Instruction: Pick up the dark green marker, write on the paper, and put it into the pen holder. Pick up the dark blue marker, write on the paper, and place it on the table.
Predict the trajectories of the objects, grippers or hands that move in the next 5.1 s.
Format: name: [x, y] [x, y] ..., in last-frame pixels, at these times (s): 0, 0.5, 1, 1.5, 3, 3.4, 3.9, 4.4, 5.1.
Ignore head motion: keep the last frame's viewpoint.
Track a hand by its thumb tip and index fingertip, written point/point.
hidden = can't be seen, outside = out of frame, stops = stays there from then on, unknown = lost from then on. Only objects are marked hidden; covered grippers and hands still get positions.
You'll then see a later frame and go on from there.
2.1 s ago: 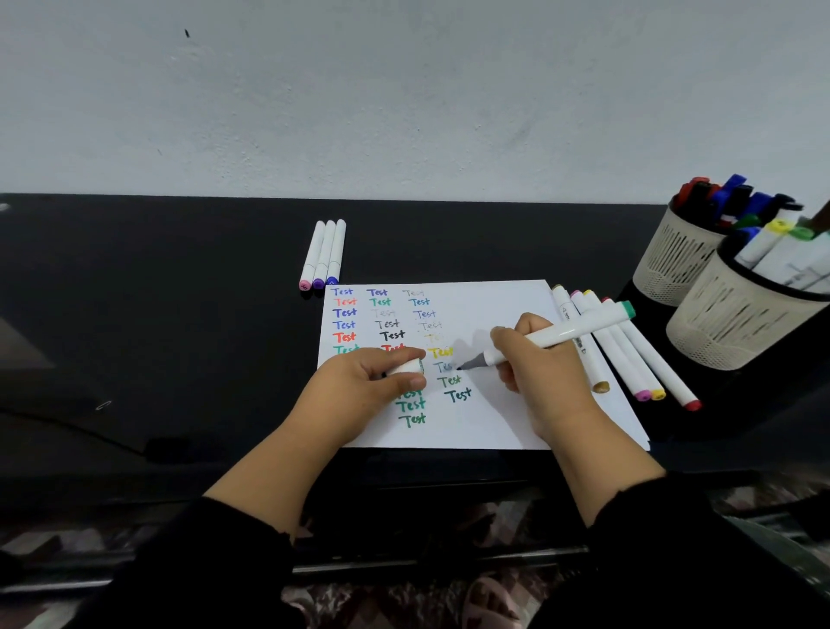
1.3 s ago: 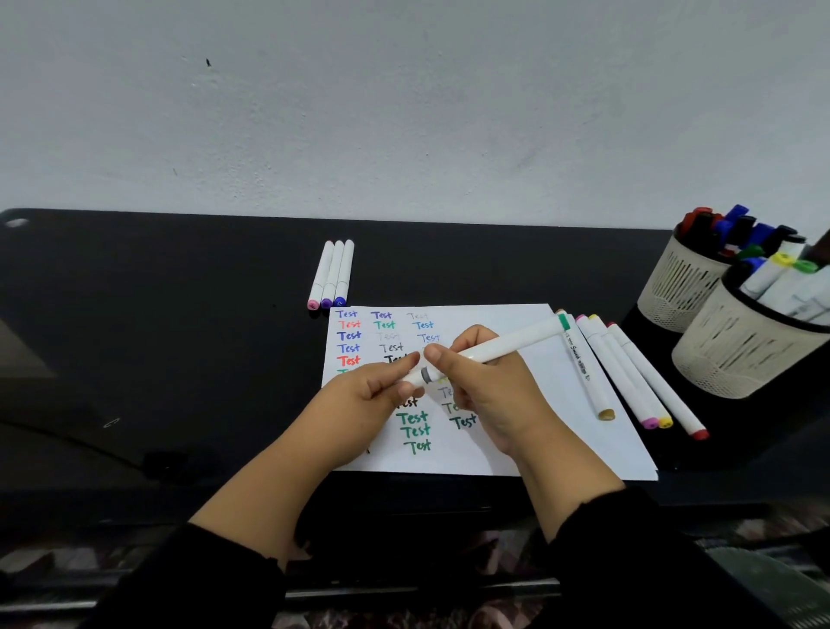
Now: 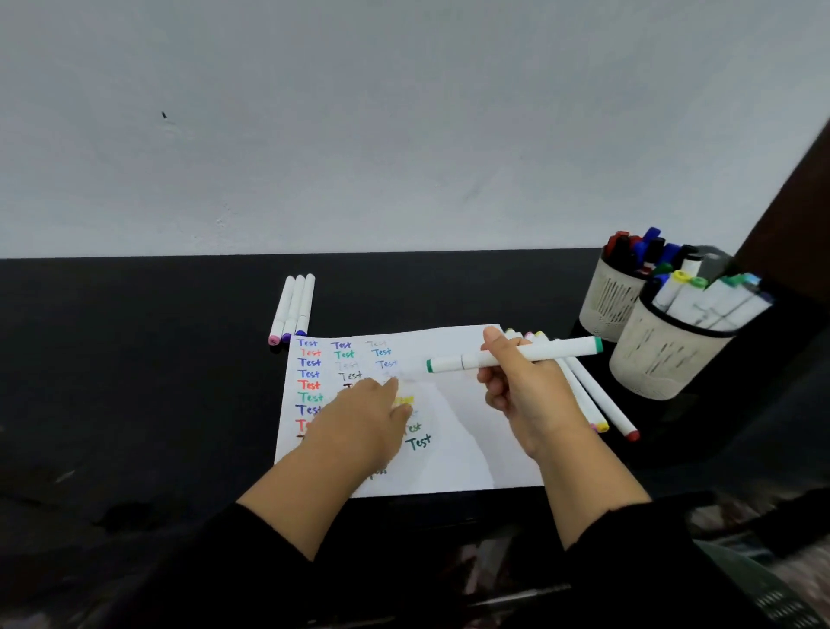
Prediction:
dark green marker: [516, 354] [713, 316] [766, 310] [722, 271] [679, 288] stops
dark green marker's cap: [445, 364] [640, 313] [702, 314] hidden hidden hidden hidden hidden hidden
dark blue marker: [306, 303] [306, 303] [306, 303] [306, 303] [306, 303] [306, 303] [306, 303] [307, 300] [343, 293]
dark blue marker's cap: [302, 326] [302, 326] [302, 326] [302, 326] [302, 326] [302, 326] [302, 326] [305, 325] [342, 301]
left hand: [406, 396]/[394, 372] [470, 400]/[458, 365] [474, 402]/[462, 367] [475, 400]/[463, 365] [450, 403]/[449, 366] [389, 406]/[386, 360] [348, 402]/[340, 353] [345, 403]/[339, 352] [340, 407]/[336, 357]
right hand: [483, 329]/[486, 354] [669, 302]/[669, 305] [727, 300]/[726, 314] [680, 290]/[694, 295] [678, 292]/[683, 318] [560, 298]/[568, 322] [382, 307]/[392, 316] [328, 312]/[297, 308] [349, 302]/[340, 290]

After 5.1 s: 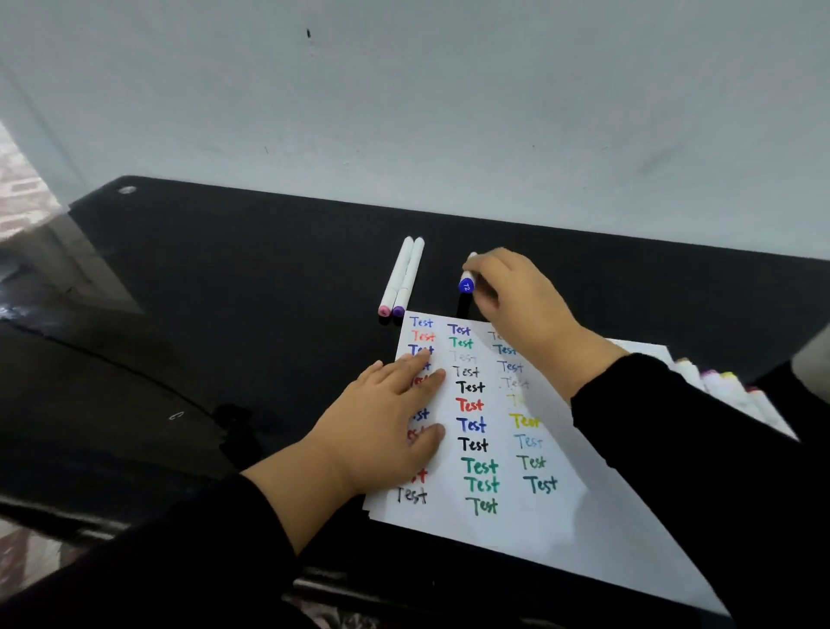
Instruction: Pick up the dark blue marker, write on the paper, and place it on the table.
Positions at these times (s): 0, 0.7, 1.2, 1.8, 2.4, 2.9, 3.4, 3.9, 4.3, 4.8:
dark blue marker: [469, 272] [540, 360] [535, 355] [582, 390] [603, 401] [659, 420] [664, 464] [665, 466] [675, 470] [682, 475]
dark blue marker's cap: [467, 283] [517, 396] [478, 382] [500, 414] [512, 428] [482, 412] [483, 426] [494, 439] stops
left hand: [448, 415]/[450, 350] [525, 399]/[524, 389] [474, 380]/[485, 367] [508, 415]/[517, 420] [514, 420]/[516, 446] [489, 411]/[487, 379] [494, 427]/[493, 396] [503, 440]/[513, 418] [502, 441]/[503, 410] [503, 444]/[503, 414]
right hand: [474, 285]/[466, 268] [529, 389]/[528, 373] [555, 344]/[548, 370] [535, 368]/[554, 398] [553, 389]/[580, 413] [608, 377]/[590, 405] [584, 450]/[631, 487] [579, 458]/[619, 484] [593, 466]/[635, 490] [602, 475]/[639, 496]

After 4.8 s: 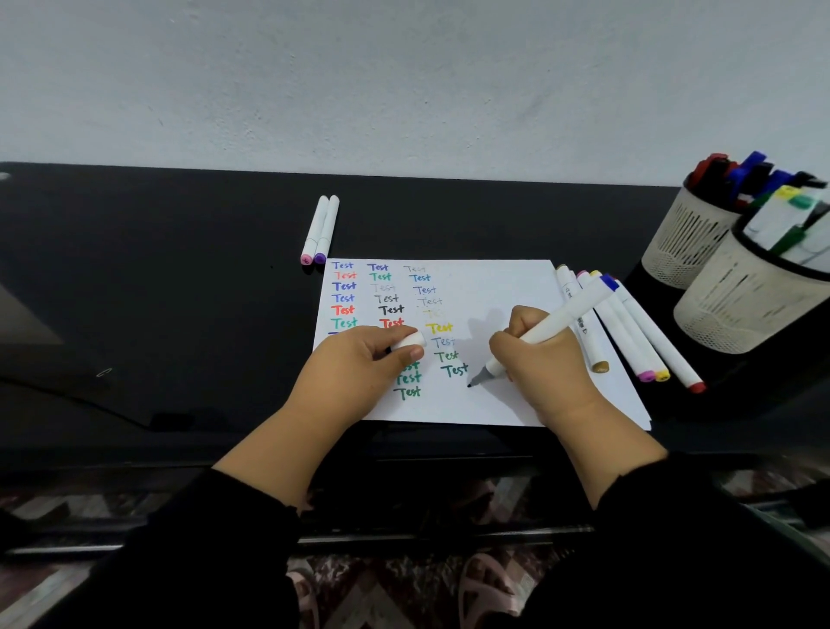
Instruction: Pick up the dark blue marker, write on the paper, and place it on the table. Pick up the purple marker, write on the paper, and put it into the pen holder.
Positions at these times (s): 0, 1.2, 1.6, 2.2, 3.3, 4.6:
dark blue marker: [547, 328] [484, 304] [477, 299] [466, 299] [519, 285] [566, 289]
dark blue marker's cap: [410, 341] [402, 334] [398, 328] [387, 328] hidden hidden
left hand: [417, 339]/[417, 319] [419, 345]/[422, 322] [412, 335]/[420, 317] [400, 335]/[408, 315] [415, 342]/[401, 297] [405, 355]/[392, 304]
right hand: [494, 345]/[520, 351] [447, 272]/[452, 316] [427, 295]/[463, 307] [422, 290]/[443, 311] [535, 305]/[542, 312] [532, 310]/[542, 307]

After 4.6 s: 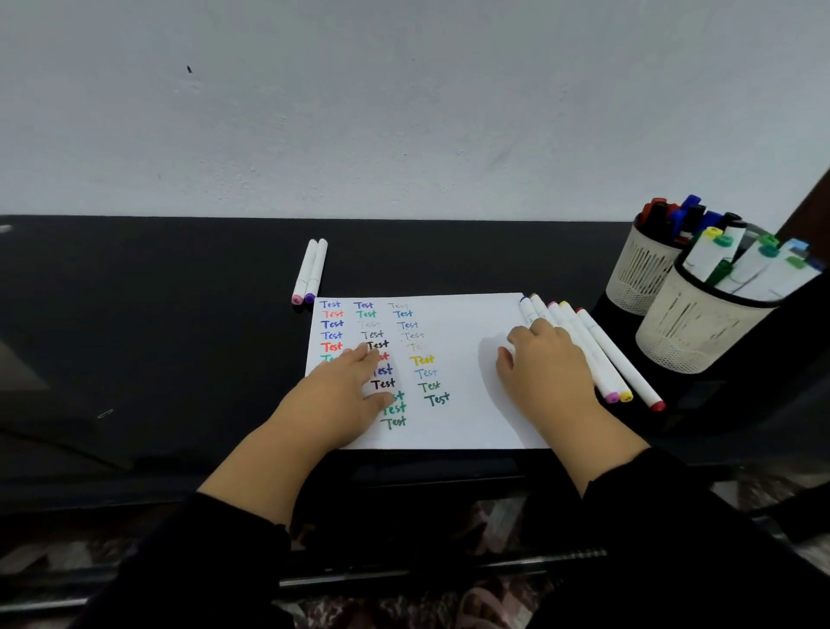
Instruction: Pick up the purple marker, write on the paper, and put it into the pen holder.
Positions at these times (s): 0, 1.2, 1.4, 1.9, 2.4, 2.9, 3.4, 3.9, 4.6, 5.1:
dark blue marker: [534, 319] hidden hidden [544, 343] stops
purple marker: [316, 270] [311, 267] [317, 254] [363, 277] [433, 328] [454, 322] [462, 320] [500, 324] [499, 365] [504, 365]
purple marker's cap: [311, 292] [308, 291] [308, 275] [353, 315] [385, 366] [397, 356] [404, 354] [382, 356] [389, 382] [388, 384]
left hand: [390, 386]/[377, 338] [301, 333]/[269, 298] [300, 334]/[268, 299] [359, 339]/[334, 310] [400, 369]/[405, 346] [414, 361]/[420, 349] [419, 356]/[419, 342] [396, 358]/[391, 334] [402, 383]/[400, 355] [401, 384]/[399, 357]
right hand: [505, 339]/[515, 336] [314, 259]/[322, 266] [317, 244]/[324, 257] [368, 272]/[367, 295] [402, 312]/[418, 341] [425, 326]/[446, 336] [434, 328]/[452, 334] [470, 303]/[462, 328] [445, 372]/[478, 383] [456, 382]/[486, 386]

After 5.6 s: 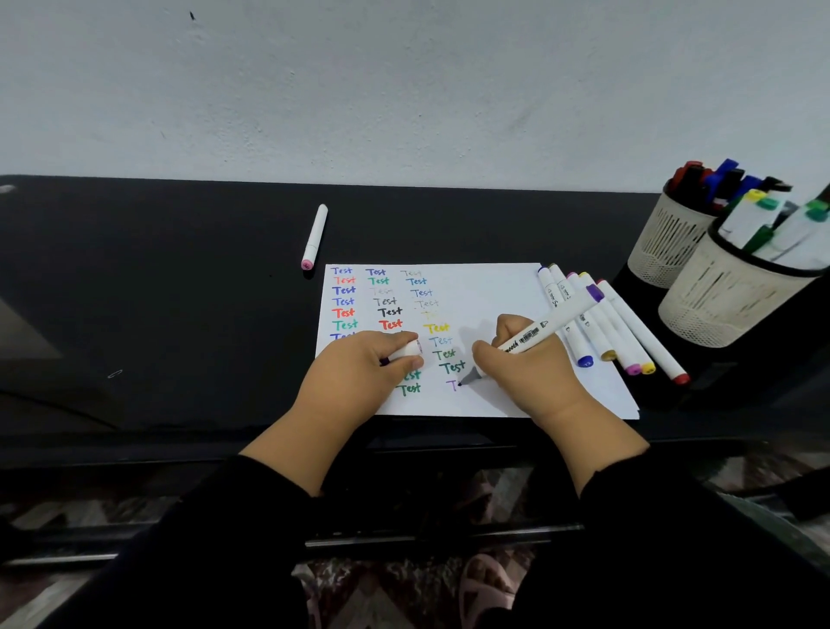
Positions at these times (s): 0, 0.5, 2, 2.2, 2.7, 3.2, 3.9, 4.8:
purple marker: [534, 333] [543, 330] [473, 302] [475, 301] [465, 298] [489, 300] [676, 274] outside
purple marker's cap: [406, 350] [406, 349] [399, 338] [401, 335] [399, 337] [424, 333] [579, 281] [780, 250]
left hand: [418, 350]/[415, 323] [418, 351]/[415, 325] [421, 344]/[418, 318] [411, 339]/[413, 314] [400, 343]/[412, 339] [409, 326]/[413, 304] [500, 343]/[496, 302] [548, 330]/[538, 294]
right hand: [478, 347]/[511, 351] [488, 347]/[520, 352] [429, 287]/[447, 310] [432, 288]/[466, 309] [421, 295]/[452, 308] [458, 276]/[472, 309] [632, 238]/[637, 269] [802, 235]/[805, 246]

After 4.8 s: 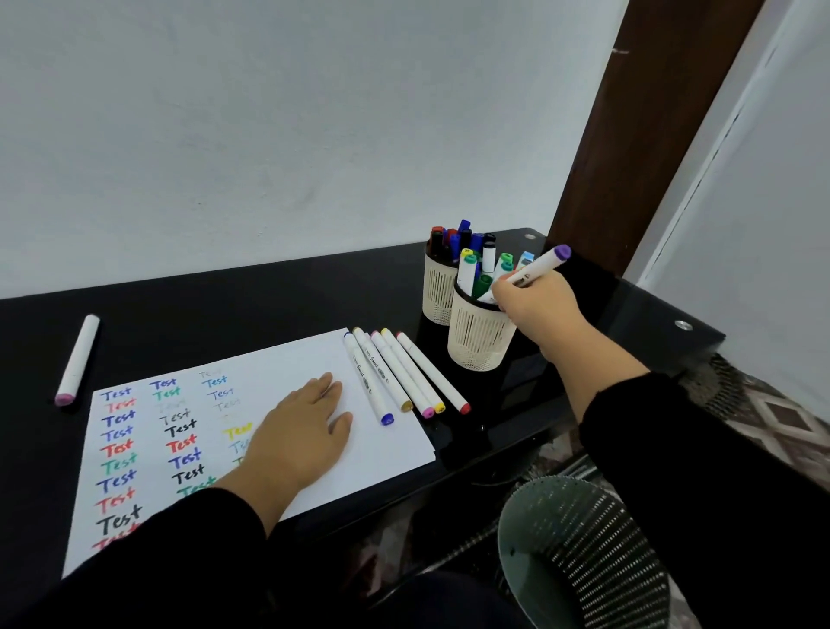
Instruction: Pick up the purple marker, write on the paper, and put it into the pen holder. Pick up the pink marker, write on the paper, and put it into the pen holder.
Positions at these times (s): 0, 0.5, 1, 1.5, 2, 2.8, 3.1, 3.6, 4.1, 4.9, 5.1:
purple marker: [527, 275] [509, 254] [496, 269] [495, 273] hidden hidden hidden hidden hidden hidden hidden
pink marker: [78, 359] [78, 359] [78, 359] [78, 359] [78, 359] [78, 359] [77, 358] [99, 337] [121, 347] [242, 370] [240, 369]
left hand: [348, 400]/[338, 364] [347, 400]/[339, 364] [349, 400]/[339, 365] [349, 403]/[333, 368] [256, 416]/[255, 374] [124, 453]/[97, 403] [121, 453]/[91, 399] [117, 459]/[89, 406] [119, 409]/[87, 391] [188, 426]/[183, 405] [186, 429]/[195, 428]
right hand: [498, 283]/[500, 292] [470, 286]/[487, 279] [486, 279]/[495, 294] [477, 271]/[491, 266] [403, 264]/[419, 282] [131, 335]/[152, 344] [66, 340]/[99, 354] [82, 331]/[103, 338] [120, 351]/[121, 370] [205, 381]/[217, 391] [205, 383]/[216, 393]

